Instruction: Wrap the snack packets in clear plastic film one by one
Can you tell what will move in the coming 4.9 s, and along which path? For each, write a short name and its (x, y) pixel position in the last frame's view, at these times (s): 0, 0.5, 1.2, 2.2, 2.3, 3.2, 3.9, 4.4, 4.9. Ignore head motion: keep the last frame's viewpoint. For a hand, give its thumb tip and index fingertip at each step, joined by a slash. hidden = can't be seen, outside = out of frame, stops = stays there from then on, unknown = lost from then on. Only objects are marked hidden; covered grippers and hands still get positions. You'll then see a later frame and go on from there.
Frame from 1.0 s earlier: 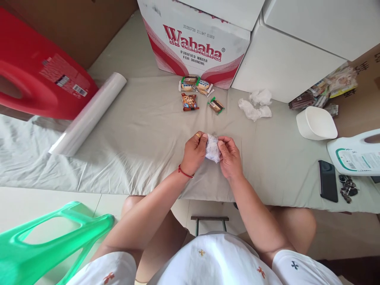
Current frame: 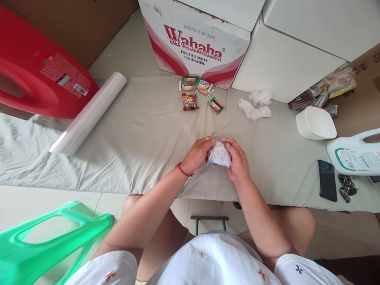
film-wrapped green and blue snack packet: (220, 154) (222, 151) (232, 148) hidden hidden hidden hidden hidden hidden
piece of clear plastic film: (248, 109) (248, 109) (248, 109) (248, 109) (248, 109) (244, 106) (212, 134) (214, 136) (218, 131)
left hand: (220, 140)/(215, 148) (221, 142)/(220, 158) (237, 163)/(225, 167) (218, 153)/(221, 152) (212, 150)/(217, 146) (207, 143)/(208, 141) (217, 142)/(213, 143) (208, 138)/(202, 131) (225, 145)/(217, 147)
right hand: (226, 144)/(222, 142) (222, 161)/(222, 152) (237, 153)/(237, 158) (273, 144)/(272, 146) (256, 159)/(255, 162) (247, 115)/(245, 115) (226, 145)/(221, 142) (226, 144)/(227, 143) (227, 142)/(228, 142)

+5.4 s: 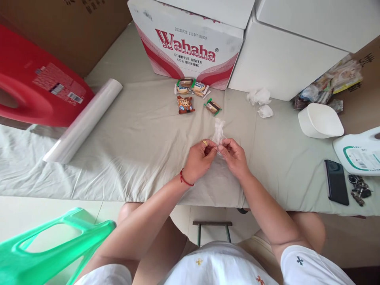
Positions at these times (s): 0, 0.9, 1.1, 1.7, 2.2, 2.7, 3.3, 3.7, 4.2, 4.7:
piece of clear plastic film: (218, 132) (230, 138) (227, 138) (224, 142) (236, 152) (214, 143) (214, 162) (232, 164) (221, 168) (237, 152)
left hand: (219, 147)/(217, 150) (209, 134)/(209, 145) (216, 139)/(211, 146) (185, 119)/(182, 131) (207, 130)/(200, 139) (202, 128)/(203, 136) (216, 142)/(214, 150) (219, 148)/(214, 152) (220, 146)/(214, 152) (215, 151)/(208, 155)
right hand: (219, 146)/(220, 147) (244, 137)/(241, 141) (243, 139)/(242, 139) (261, 145)/(261, 150) (282, 153)/(286, 149) (234, 145)/(233, 146) (220, 156)/(220, 155) (241, 152)/(243, 153) (233, 158)/(234, 161) (268, 149)/(268, 152)

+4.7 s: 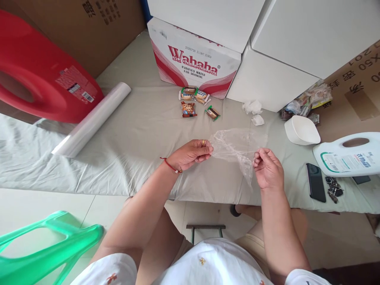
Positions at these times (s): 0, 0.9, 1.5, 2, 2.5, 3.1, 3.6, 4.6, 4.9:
piece of clear plastic film: (236, 148) (233, 153) (227, 164) (223, 155) (235, 151) (231, 149) (232, 151) (237, 149) (232, 149)
right hand: (259, 150)/(260, 153) (237, 155)/(234, 160) (237, 157)/(235, 163) (242, 159)/(241, 163) (270, 154)/(271, 157) (245, 146)/(238, 155) (264, 155)/(262, 161) (255, 161)/(253, 166) (258, 167)/(258, 172)

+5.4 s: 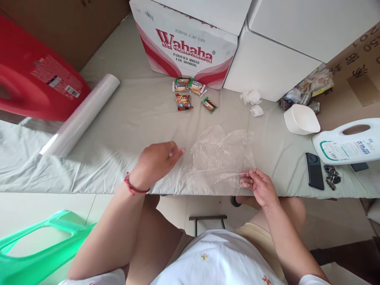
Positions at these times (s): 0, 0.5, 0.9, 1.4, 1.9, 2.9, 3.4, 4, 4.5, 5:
piece of clear plastic film: (221, 157) (227, 160) (227, 165) (225, 161) (229, 160) (230, 163) (233, 164) (230, 162) (224, 154) (219, 154)
left hand: (185, 151)/(177, 159) (218, 151)/(216, 144) (214, 155)/(212, 142) (214, 155)/(211, 140) (214, 155)/(210, 139) (218, 158)/(218, 148) (218, 158)/(219, 148) (217, 158)/(219, 147) (216, 154)/(211, 140) (204, 143)/(200, 132)
right hand: (249, 171)/(249, 177) (249, 179)/(247, 185) (267, 182)/(263, 183) (251, 149)/(254, 152) (259, 130)/(260, 132) (211, 135)/(210, 128) (227, 148)/(227, 147) (213, 134)/(213, 129) (215, 104)/(216, 105) (228, 196)/(224, 189)

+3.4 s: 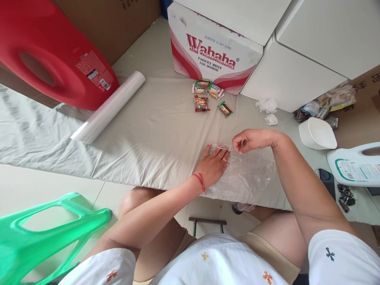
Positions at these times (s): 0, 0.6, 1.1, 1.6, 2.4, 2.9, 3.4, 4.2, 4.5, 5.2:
piece of clear plastic film: (243, 170) (240, 168) (234, 159) (230, 158) (230, 158) (229, 158) (224, 160) stops
brown and orange snack packet: (201, 103) (201, 103) (201, 103) (201, 103) (201, 103) (201, 103) (201, 103) (198, 100) (203, 114) (218, 150)
green-edged brown snack packet: (225, 109) (225, 109) (225, 109) (225, 109) (225, 109) (225, 109) (225, 109) hidden hidden (223, 149)
left hand: (229, 162)/(230, 152) (227, 162)/(230, 152) (227, 158)/(223, 144) (217, 146)/(213, 134) (214, 144)/(212, 132) (213, 145)/(211, 133) (216, 146)/(211, 136) (211, 149)/(211, 138) (212, 148)/(210, 137) (208, 142)/(206, 131)
right hand: (240, 153)/(240, 152) (227, 138)/(226, 133) (232, 109)/(232, 110) (235, 202)/(232, 194) (254, 207)/(243, 202) (251, 194)/(246, 182) (238, 117)/(240, 111) (192, 104)/(204, 100) unknown

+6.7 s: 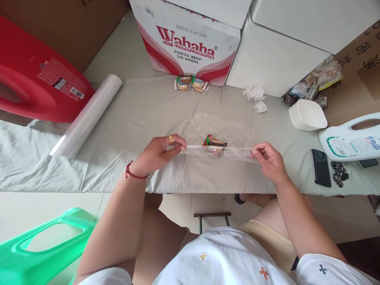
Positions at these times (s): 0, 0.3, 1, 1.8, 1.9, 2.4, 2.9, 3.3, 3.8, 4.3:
piece of clear plastic film: (216, 144) (217, 138) (217, 135) (216, 136) (217, 136) (220, 139) (222, 140) (220, 139) (218, 140) (217, 140)
left hand: (185, 147)/(185, 148) (190, 124)/(186, 125) (189, 137)/(179, 138) (178, 143)/(176, 146) (176, 142)/(175, 145) (188, 146)/(187, 145) (196, 146)/(189, 133) (194, 140)/(188, 141) (187, 140)/(175, 139) (186, 142)/(171, 139)
right hand: (254, 151)/(254, 154) (246, 136)/(247, 140) (244, 138)/(243, 139) stops

